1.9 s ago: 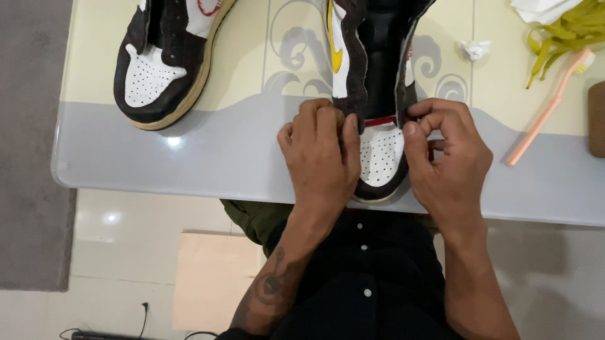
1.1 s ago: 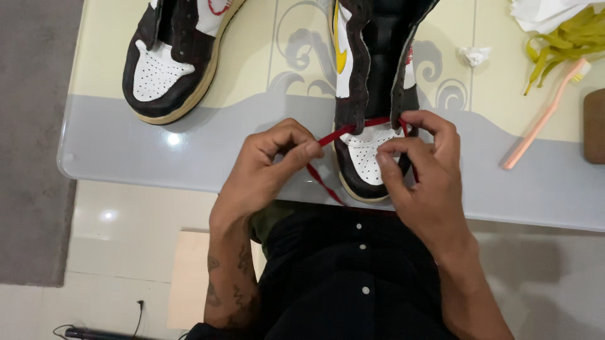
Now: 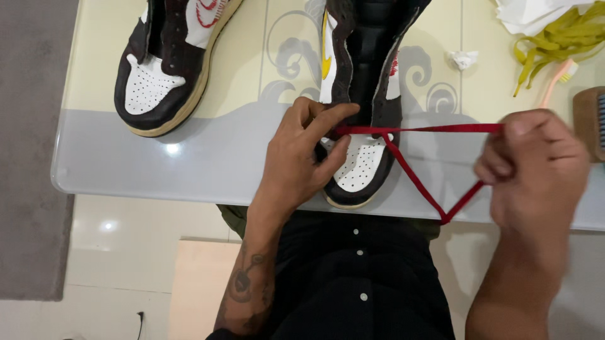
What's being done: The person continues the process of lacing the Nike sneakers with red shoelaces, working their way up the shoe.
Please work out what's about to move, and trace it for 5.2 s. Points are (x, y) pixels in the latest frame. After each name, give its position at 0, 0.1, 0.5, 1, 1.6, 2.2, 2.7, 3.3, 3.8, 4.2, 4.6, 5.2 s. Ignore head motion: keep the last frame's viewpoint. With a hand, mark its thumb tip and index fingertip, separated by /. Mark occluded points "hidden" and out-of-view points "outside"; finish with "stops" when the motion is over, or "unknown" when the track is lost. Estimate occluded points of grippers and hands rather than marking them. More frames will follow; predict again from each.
red shoelace: (397, 131) (398, 131) (393, 141) (391, 141) (390, 132) (391, 125) (393, 125) (442, 111) (402, 125) (404, 147) (378, 90) (371, 94)
left hand: (344, 137)/(354, 106) (344, 138)/(352, 105) (350, 135)/(356, 118) (353, 126)/(362, 120) (354, 134)/(358, 118) (351, 134)/(356, 117) (352, 133)/(357, 116) (436, 125)/(430, 90) (343, 108)/(363, 52) (428, 185)/(405, 136) (262, 68)/(262, 76) (262, 78)/(263, 78)
right hand: (511, 122)/(514, 139) (549, 114)/(549, 134) (473, 125)/(475, 128) (404, 155)/(408, 130) (412, 133)/(412, 128) (472, 108)/(466, 89) (486, 110)/(486, 93) (509, 108)/(521, 93) (456, 118)/(455, 110) (463, 119)/(460, 110) (471, 117)/(470, 110) (479, 116)/(477, 113)

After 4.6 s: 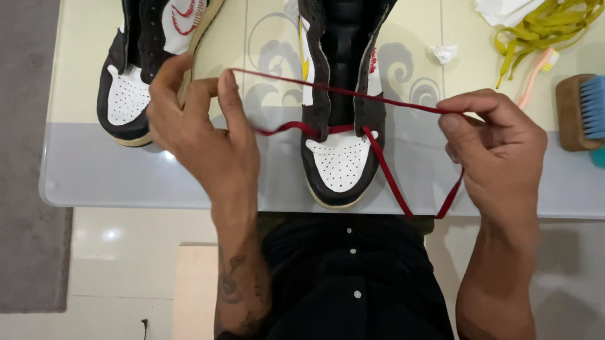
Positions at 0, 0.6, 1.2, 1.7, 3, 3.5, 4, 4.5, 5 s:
red shoelace: (350, 93) (344, 97) (340, 99) (347, 102) (338, 124) (323, 126) (267, 136) (313, 104) (323, 117)
left hand: (230, 78)/(232, 85) (230, 87)/(233, 87) (235, 101)/(223, 78) (295, 112)/(298, 114) (316, 133)/(317, 121) (308, 145)/(299, 121) (390, 140)/(381, 128) (249, 91)/(244, 69) (368, 135)/(352, 144)
right hand: (445, 115)/(444, 108) (455, 113)/(453, 110) (437, 109)/(441, 81) (405, 125)/(405, 102) (368, 132)/(378, 90) (401, 140)/(405, 146) (433, 134)/(432, 109) (461, 119)/(448, 109) (414, 141)/(406, 135)

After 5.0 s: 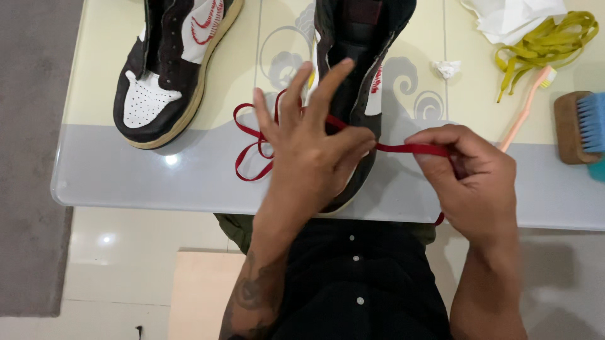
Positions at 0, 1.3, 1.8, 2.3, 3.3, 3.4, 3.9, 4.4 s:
red shoelace: (335, 123) (276, 138) (304, 131) (315, 126) (358, 144) (360, 147) (356, 124) (336, 139)
left hand: (377, 141)/(363, 149) (393, 167)/(387, 138) (260, 100)/(266, 101) (293, 110)/(292, 91) (358, 129)/(363, 109) (357, 129)/(364, 114) (310, 113)/(320, 110) (288, 137)/(282, 142)
right hand: (421, 148)/(413, 142) (465, 151)/(461, 126) (522, 132)/(524, 120) (506, 124)/(486, 117) (397, 157)/(403, 118) (370, 167)/(369, 165) (457, 143)/(459, 161) (481, 120)/(481, 108)

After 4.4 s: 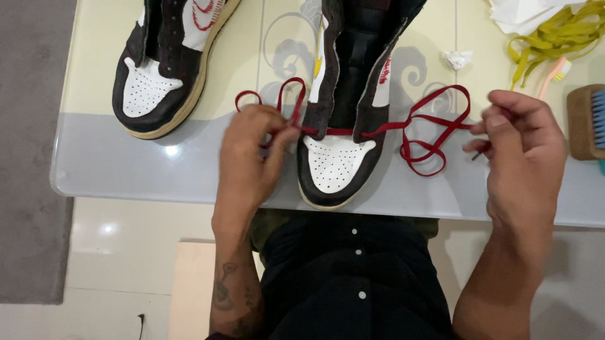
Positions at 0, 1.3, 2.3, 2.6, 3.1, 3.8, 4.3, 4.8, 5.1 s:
red shoelace: (342, 131) (344, 148) (350, 143) (351, 143) (344, 146) (360, 141) (331, 147) stops
black and white sneaker with yellow swoosh: (350, 96) (364, 104) (352, 107) stops
left hand: (293, 128)/(287, 133) (325, 125)/(323, 125) (328, 145)/(331, 143) (329, 145)/(332, 143) (332, 147)/(332, 140) (337, 144)/(334, 130) (285, 127)/(292, 127) (329, 133)/(311, 94) (311, 133)/(318, 137)
right hand: (493, 113)/(494, 100) (415, 129)/(391, 113) (382, 130)/(371, 143) (368, 128)/(367, 131) (354, 133)/(355, 134) (353, 139)/(352, 138) (354, 138)/(357, 141) (358, 138)/(360, 145) (355, 138)/(360, 149)

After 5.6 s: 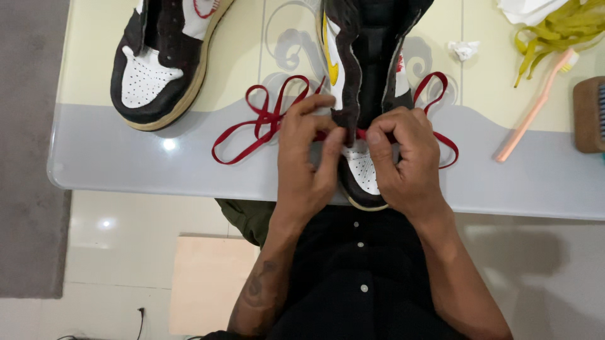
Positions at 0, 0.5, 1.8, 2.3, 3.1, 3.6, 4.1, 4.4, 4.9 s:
red shoelace: (323, 135) (341, 140) (330, 134) (326, 129) (328, 131) (327, 127) (324, 126) (315, 125) (310, 121)
left hand: (338, 129)/(336, 133) (332, 126)/(335, 131) (312, 113)/(316, 108) (288, 113)/(293, 100) (306, 106)/(312, 110) (303, 102)/(291, 82) (305, 104)/(309, 121) (283, 96)/(294, 112) (281, 106)/(287, 115)
right hand: (372, 124)/(367, 137) (379, 125)/(371, 144) (391, 127)/(390, 137) (381, 129)/(384, 137) (385, 131)/(387, 137) (383, 133)/(384, 137) stops

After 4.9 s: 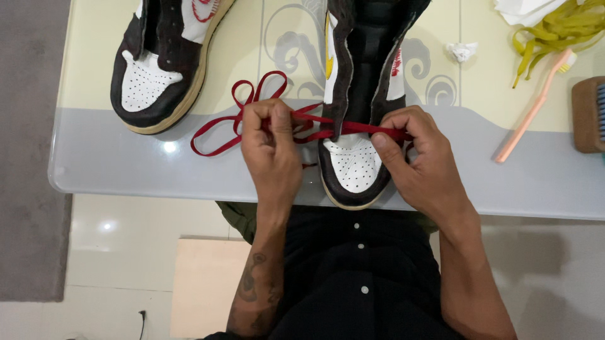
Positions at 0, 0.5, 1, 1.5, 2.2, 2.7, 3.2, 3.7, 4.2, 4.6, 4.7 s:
red shoelace: (308, 123) (306, 118) (310, 118) (306, 128) (296, 123) (311, 121) (296, 124) (313, 121) (312, 118) (307, 130) (309, 128)
left hand: (279, 107)/(285, 116) (280, 105)/(288, 113) (294, 105)/(276, 80) (327, 121)/(320, 127) (313, 114)/(316, 117) (293, 109)/(308, 113) (312, 113)/(311, 121) (295, 107)/(299, 118) (291, 104)/(297, 111) (328, 113)/(328, 100) (334, 117)/(333, 111)
right hand: (377, 136)/(382, 135) (378, 135)/(383, 134) (378, 135)/(383, 136) (383, 131)/(382, 136) (380, 136)/(379, 132) (385, 121)/(368, 128) (389, 129)/(391, 120) (387, 118)/(401, 121) (386, 127)/(400, 124) (394, 129)/(396, 120) (383, 124)/(390, 119)

